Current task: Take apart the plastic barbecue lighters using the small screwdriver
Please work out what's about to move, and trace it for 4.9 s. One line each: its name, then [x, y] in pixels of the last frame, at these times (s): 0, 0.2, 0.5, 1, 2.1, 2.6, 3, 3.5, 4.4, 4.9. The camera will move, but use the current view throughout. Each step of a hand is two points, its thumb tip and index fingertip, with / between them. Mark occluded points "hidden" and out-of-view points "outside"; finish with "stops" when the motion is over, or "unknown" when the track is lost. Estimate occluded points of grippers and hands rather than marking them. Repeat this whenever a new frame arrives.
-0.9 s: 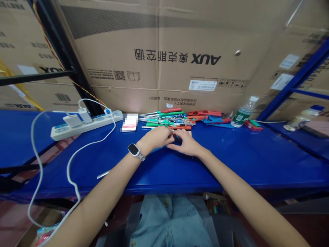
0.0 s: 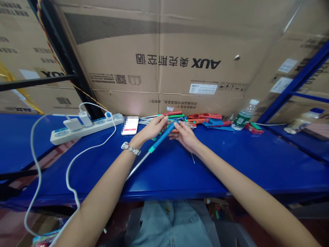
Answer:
blue barbecue lighter with long metal nozzle: [156, 145] [172, 148] [182, 153] [182, 154] [170, 128] [171, 144] [174, 146] [176, 146] [175, 146] [171, 151]
left hand: [169, 118]/[166, 126] [164, 118]/[162, 125] [167, 126]/[164, 130] [160, 127]/[156, 132] [172, 134]/[172, 127] [171, 121]/[170, 130] [168, 120]/[169, 126] [170, 121]/[171, 128] [165, 116]/[166, 119] [152, 106]/[155, 114]
right hand: [172, 123]/[173, 124] [171, 119]/[171, 124] [167, 124]/[169, 128] [170, 125]/[172, 128] [184, 119]/[186, 122] [164, 129]/[164, 138] [165, 130]/[165, 137] [166, 130]/[168, 137] [166, 130]/[164, 137] [161, 134]/[162, 142]

